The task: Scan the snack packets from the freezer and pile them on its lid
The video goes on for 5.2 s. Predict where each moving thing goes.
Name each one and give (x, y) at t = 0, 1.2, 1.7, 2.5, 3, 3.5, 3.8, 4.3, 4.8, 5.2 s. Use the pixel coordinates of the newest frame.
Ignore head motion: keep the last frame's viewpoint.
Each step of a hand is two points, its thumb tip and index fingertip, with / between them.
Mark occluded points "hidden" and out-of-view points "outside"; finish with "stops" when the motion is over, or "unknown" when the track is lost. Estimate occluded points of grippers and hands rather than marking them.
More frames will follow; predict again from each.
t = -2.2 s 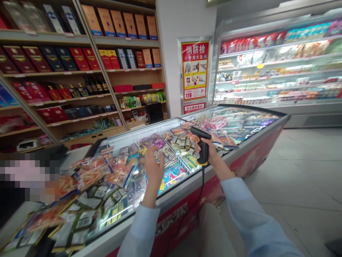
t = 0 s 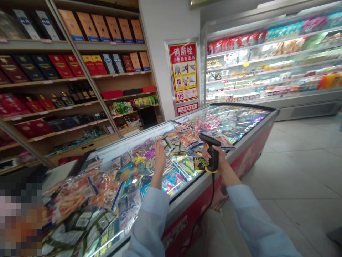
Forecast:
black and yellow barcode scanner: (212, 151) (154, 165) (154, 164) (122, 182) (109, 202) (108, 202) (105, 204) (134, 189) (173, 164) (198, 156)
green-edged snack packet: (167, 146) hidden (118, 160) (51, 193) (42, 213) (49, 216) (52, 213) (67, 213) (80, 214) (80, 214)
right hand: (213, 146)/(207, 148) (150, 164)/(151, 168) (151, 163)/(150, 168) (117, 180)/(116, 184) (103, 199)/(102, 205) (103, 200)/(103, 208) (97, 199)/(100, 206) (123, 187)/(128, 185) (167, 160)/(170, 162) (192, 153)/(192, 154)

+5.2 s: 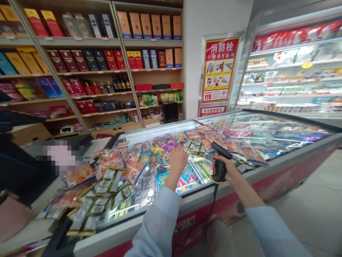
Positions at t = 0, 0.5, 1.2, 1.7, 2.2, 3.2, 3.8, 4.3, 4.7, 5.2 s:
black and yellow barcode scanner: (220, 161) (223, 164) (221, 164) (213, 156) (182, 142) (179, 149) (178, 147) (155, 165) (158, 173) (168, 174)
green-edged snack packet: (195, 146) (195, 146) (192, 150) (172, 143) (150, 136) (150, 138) (139, 138) (94, 175) (100, 176) (94, 177)
left hand: (185, 152)/(185, 149) (195, 152)/(196, 149) (194, 153)/(190, 150) unknown
right hand: (214, 157)/(214, 158) (221, 159)/(220, 159) (217, 157)/(217, 159) (206, 150)/(207, 151) (176, 141)/(178, 143) (174, 149)/(176, 150) (171, 145)/(173, 147) (149, 161)/(151, 163) (150, 168)/(153, 169) (160, 170)/(162, 170)

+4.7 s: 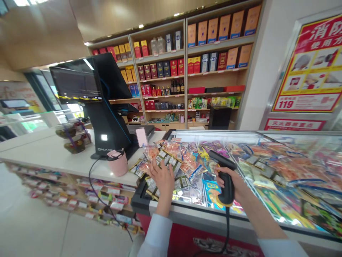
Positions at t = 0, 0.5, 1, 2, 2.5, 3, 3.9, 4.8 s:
black and yellow barcode scanner: (226, 177) (239, 183) (249, 177) (333, 222) outside outside (303, 204) (296, 197)
green-edged snack packet: hidden hidden hidden (267, 167) (258, 164) (251, 160) (240, 154) (214, 144)
left hand: (169, 165)/(164, 160) (180, 170)/(176, 163) (192, 168)/(189, 162) (264, 173)/(266, 168) unknown
right hand: (217, 168)/(218, 171) (230, 175)/(230, 176) (239, 167)/(239, 170) (317, 202)/(317, 206) outside outside (287, 192)/(290, 199) (280, 184)/(282, 187)

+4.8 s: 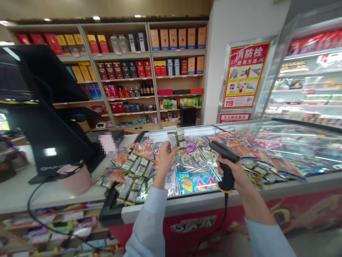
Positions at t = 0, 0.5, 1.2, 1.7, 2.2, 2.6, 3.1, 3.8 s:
black and yellow barcode scanner: (226, 166) (178, 174) (174, 177) (194, 178) (252, 183) (273, 188) (276, 192) (260, 189)
green-edged snack packet: (177, 139) (125, 157) (126, 166) (127, 165) (134, 164) stops
left hand: (178, 148)/(175, 145) (127, 162)/(123, 160) (124, 172)/(119, 166) (130, 170)/(120, 166) (157, 163)/(145, 157) (166, 159)/(157, 151) (196, 156)/(193, 148) (188, 159)/(187, 151)
right hand: (218, 160)/(220, 161) (170, 169)/(173, 172) (167, 172)/(170, 173) (188, 172)/(190, 173) (244, 176)/(245, 176) (264, 179)/(264, 180) (268, 183)/(268, 183) (251, 181)/(253, 181)

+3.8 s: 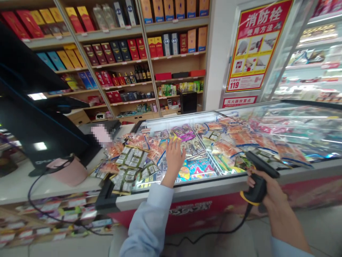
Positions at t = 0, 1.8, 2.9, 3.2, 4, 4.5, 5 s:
black and yellow barcode scanner: (259, 178) (256, 146) (223, 147) (225, 146) (198, 146) (186, 155) (192, 158)
clear packet of orange snacks with blue trim: hidden (197, 131) (174, 138) (175, 137) (122, 143) (121, 144) (124, 140)
left hand: (183, 148)/(182, 140) (196, 133)/(194, 126) (169, 131)/(170, 133) (169, 131)/(170, 134) (110, 142)/(109, 138) (121, 145)/(104, 143) (128, 142)/(107, 137)
right hand: (250, 170)/(252, 170) (245, 144)/(248, 147) (215, 147)/(221, 154) (217, 147)/(222, 152) (191, 144)/(193, 147) (179, 151)/(181, 153) (185, 154)/(187, 155)

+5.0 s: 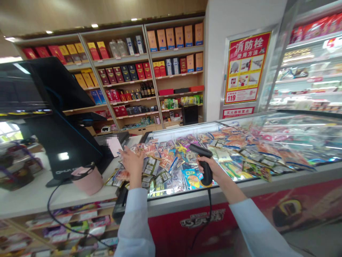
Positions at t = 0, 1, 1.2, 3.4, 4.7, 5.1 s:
black and yellow barcode scanner: (204, 162) (260, 160) (277, 160) (220, 153) (212, 160) (213, 159)
clear packet of orange snacks with blue trim: hidden hidden hidden (179, 146) hidden (136, 145)
left hand: (142, 150)/(124, 146) (190, 139)/(189, 135) (206, 144)/(206, 139) (176, 137)/(178, 139) unknown
right hand: (197, 159)/(199, 160) (252, 155)/(253, 156) (267, 154)/(268, 158) (217, 150)/(216, 154) (209, 157)/(207, 158) (211, 156)/(209, 157)

